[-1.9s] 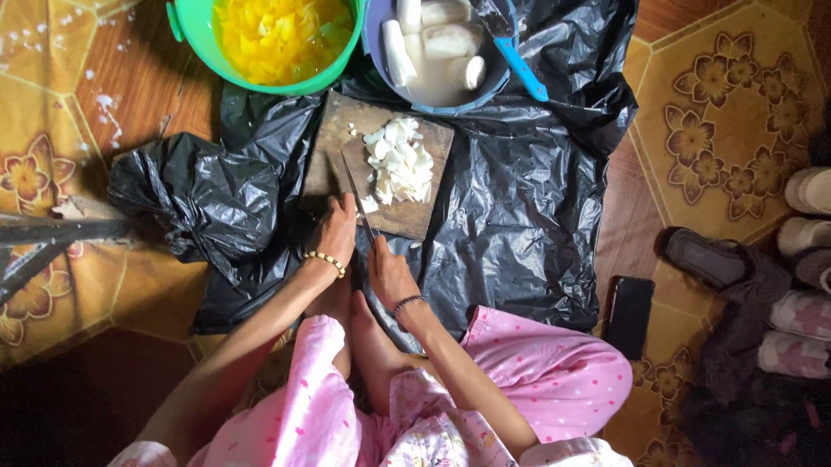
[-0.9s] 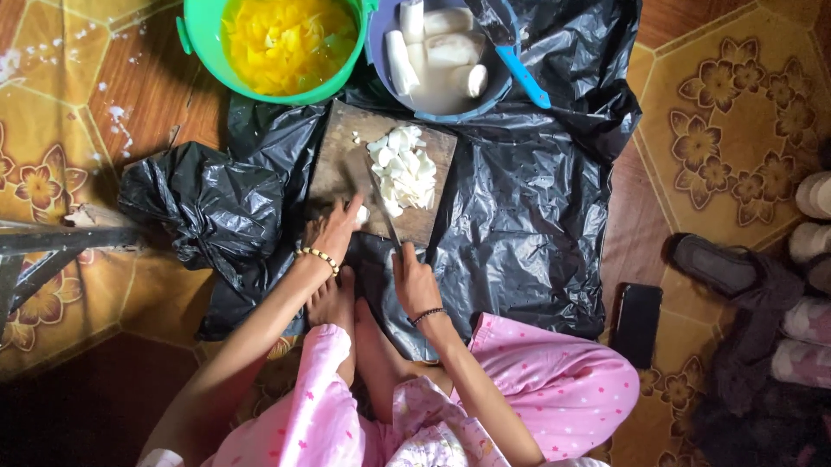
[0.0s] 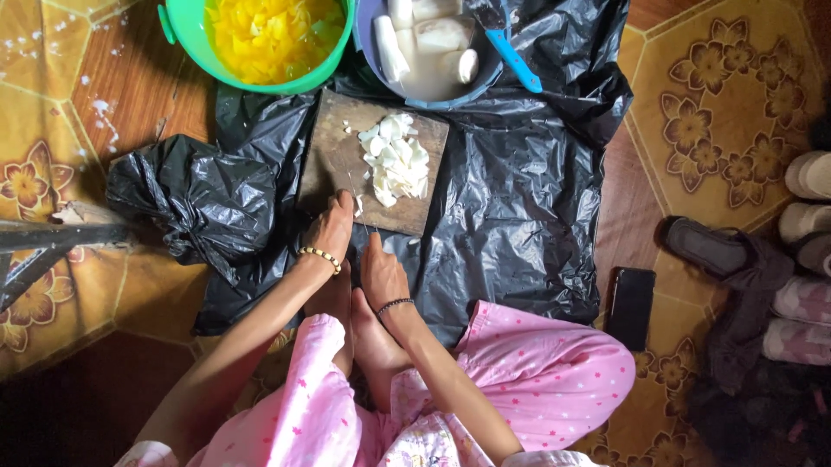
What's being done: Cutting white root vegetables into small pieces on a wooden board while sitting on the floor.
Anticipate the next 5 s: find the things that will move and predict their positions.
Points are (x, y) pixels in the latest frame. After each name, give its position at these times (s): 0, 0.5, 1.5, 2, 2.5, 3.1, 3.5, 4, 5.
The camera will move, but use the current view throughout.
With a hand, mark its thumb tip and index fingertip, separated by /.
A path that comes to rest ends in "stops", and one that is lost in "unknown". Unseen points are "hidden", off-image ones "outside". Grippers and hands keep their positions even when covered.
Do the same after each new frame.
right hand: (367, 252)/(369, 250) (363, 232)/(366, 231) (368, 260)/(372, 258) (369, 238)/(375, 229) (371, 266)/(373, 266) (362, 244)/(366, 237) (368, 232)/(376, 223) (368, 260)/(373, 262) (369, 235)/(376, 229)

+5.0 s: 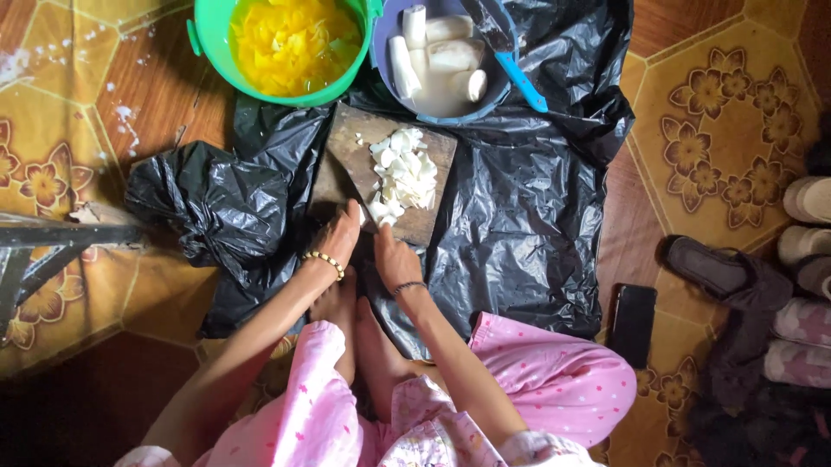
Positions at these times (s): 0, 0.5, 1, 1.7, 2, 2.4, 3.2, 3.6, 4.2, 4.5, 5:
kitchen knife with red and black handle: (373, 221) (373, 233) (367, 229) (366, 219) (388, 225) (373, 241) (370, 240) (379, 229) (429, 215) (458, 235) (445, 217)
left hand: (346, 219)/(350, 209) (343, 221)/(350, 209) (348, 218)/(350, 208) (348, 219)/(351, 205) (347, 223)/(350, 208) (346, 222)/(351, 212) (351, 218)/(352, 206) (346, 220)/(350, 205) (371, 237)/(379, 178) (376, 231)/(388, 152) (379, 186)/(405, 129)
right hand: (377, 240)/(384, 234) (377, 264)/(381, 265) (369, 255)/(373, 255) (371, 245)/(374, 241) (389, 245)/(398, 242) (377, 272)/(383, 272) (372, 274)/(374, 264) (388, 248)/(396, 245) (435, 240)/(434, 245) (467, 254)/(458, 260) (455, 214)/(447, 220)

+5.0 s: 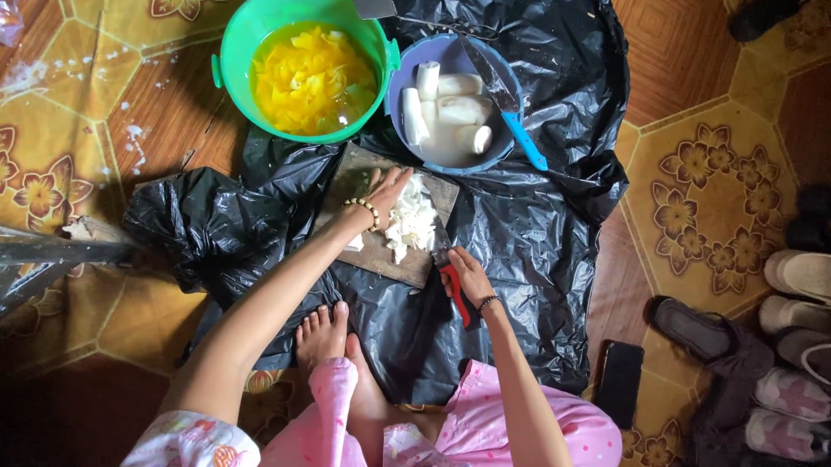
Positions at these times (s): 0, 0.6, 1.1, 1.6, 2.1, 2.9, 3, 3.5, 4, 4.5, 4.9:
kitchen knife with red and black handle: (443, 256) (429, 266) (424, 271) (419, 254) (357, 80) (391, 113) (416, 186) (438, 258) (429, 273) (399, 278) (389, 236)
large heap of white cassava slices: (412, 215) (409, 222) (412, 216) (403, 196) (324, 62) (286, 90) stops
small handful of white cassava slices: hidden hidden hidden (376, 250) (376, 250) (376, 250) (376, 250) (393, 237) (402, 246) (388, 238) (361, 177)
left hand: (379, 221)/(409, 169) (400, 261)/(409, 186) (403, 239)/(409, 200) (392, 220)/(396, 164) (303, 85)/(299, 31) (290, 100)/(309, 75) (338, 146)/(352, 128) (412, 177)/(396, 188) (396, 267)/(392, 215) (384, 221)/(385, 210) (366, 170)/(366, 141)
right hand: (454, 253)/(444, 258) (437, 264)/(429, 271) (434, 268)/(427, 277) (428, 252)/(422, 266) (370, 106)/(381, 90) (409, 147)/(409, 153) (426, 197)/(421, 197) (452, 275)/(450, 254) (443, 301)/(441, 277) (412, 296)/(410, 272) (399, 247)/(397, 213)

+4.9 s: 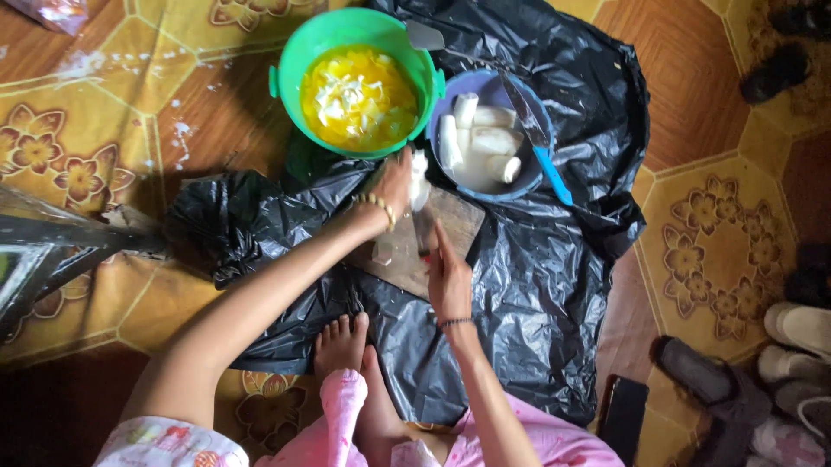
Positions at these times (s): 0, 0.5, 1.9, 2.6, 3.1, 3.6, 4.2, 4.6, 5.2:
kitchen knife with red and black handle: (426, 240) (425, 137) (457, 337) (437, 350) (445, 351) (441, 347) (445, 350) (431, 321) (445, 316)
peeled white cassava chunk: (382, 254) (382, 254) (392, 258) (401, 263) (402, 250) (393, 249) (396, 262) (380, 267) (395, 271)
small handful of white cassava slices: (418, 179) (349, 81) hidden hidden hidden hidden hidden hidden hidden
left hand: (404, 180)/(407, 154) (339, 91)/(343, 80) (385, 272)/(392, 243) (383, 267)/(394, 248) (380, 251)/(389, 232) (379, 249)/(395, 243) (392, 271)/(398, 248) (374, 284)/(375, 253) (394, 281)/(391, 261)
right hand: (433, 251)/(436, 219) (433, 165)/(422, 127) (461, 371)/(461, 352) (444, 380)/(448, 362) (451, 385)/(458, 366) (446, 375)/(443, 357) (443, 376)/(448, 357) (430, 355)/(434, 328) (437, 355)/(445, 324)

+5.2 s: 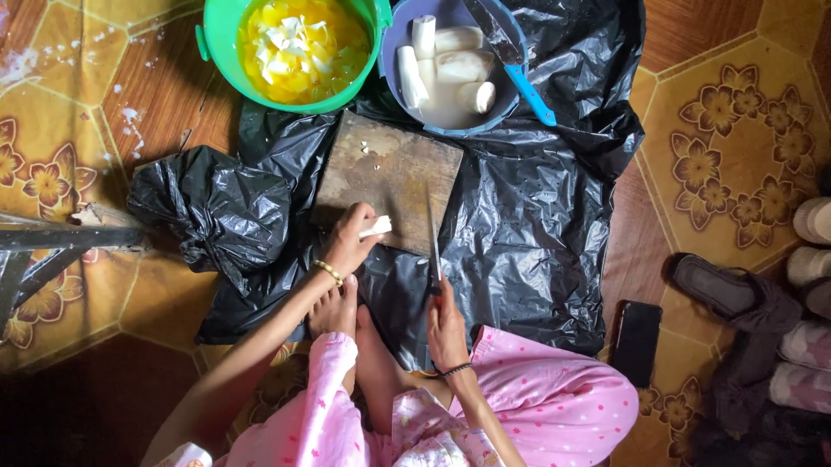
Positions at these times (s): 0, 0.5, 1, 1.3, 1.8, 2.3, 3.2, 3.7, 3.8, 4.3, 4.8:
kitchen knife with red and black handle: (436, 266) (438, 275) (432, 277) (418, 269) (421, 272) (419, 277) (402, 277) (392, 244) (393, 243) (393, 255) (395, 251)
left hand: (381, 236)/(374, 216) (372, 199)/(370, 199) (378, 216)/(364, 219) (379, 229)/(378, 218) (387, 246)/(377, 216) (370, 226)/(364, 213) (368, 234)/(370, 210) (372, 224)/(371, 210) (372, 222)/(370, 209) (368, 216)/(363, 211) (370, 222)/(368, 217)
right hand: (433, 306)/(438, 274) (438, 309)/(441, 284) (432, 307)/(431, 300) (421, 304)/(421, 293) (424, 306)/(425, 292) (422, 307)/(423, 287) (407, 310)/(410, 306) (394, 280)/(399, 276) (396, 276)/(400, 273) (394, 285)/(399, 284) (398, 283)/(402, 282)

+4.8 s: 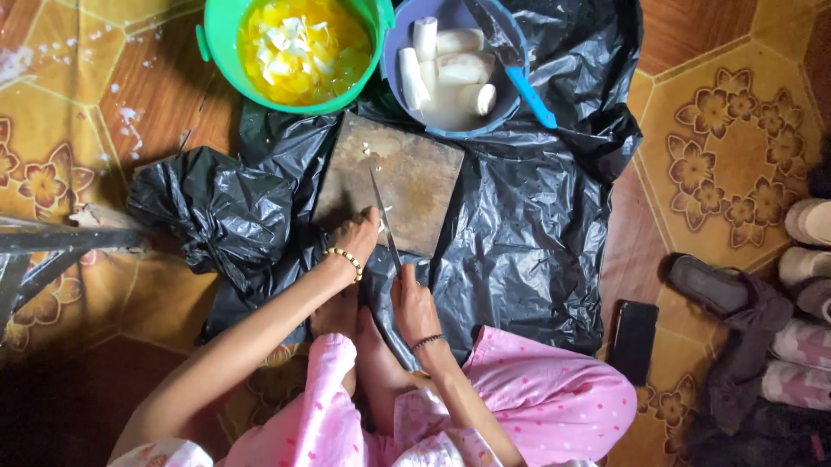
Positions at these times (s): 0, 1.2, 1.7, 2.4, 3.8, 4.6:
kitchen knife with red and black handle: (393, 249) (395, 244) (386, 242) (392, 236) (381, 230) (388, 242)
right hand: (396, 281)/(400, 281) (396, 271)/(399, 268) (386, 271)/(390, 268) (394, 264)/(397, 259) (385, 261)/(388, 254) (391, 275)/(395, 273)

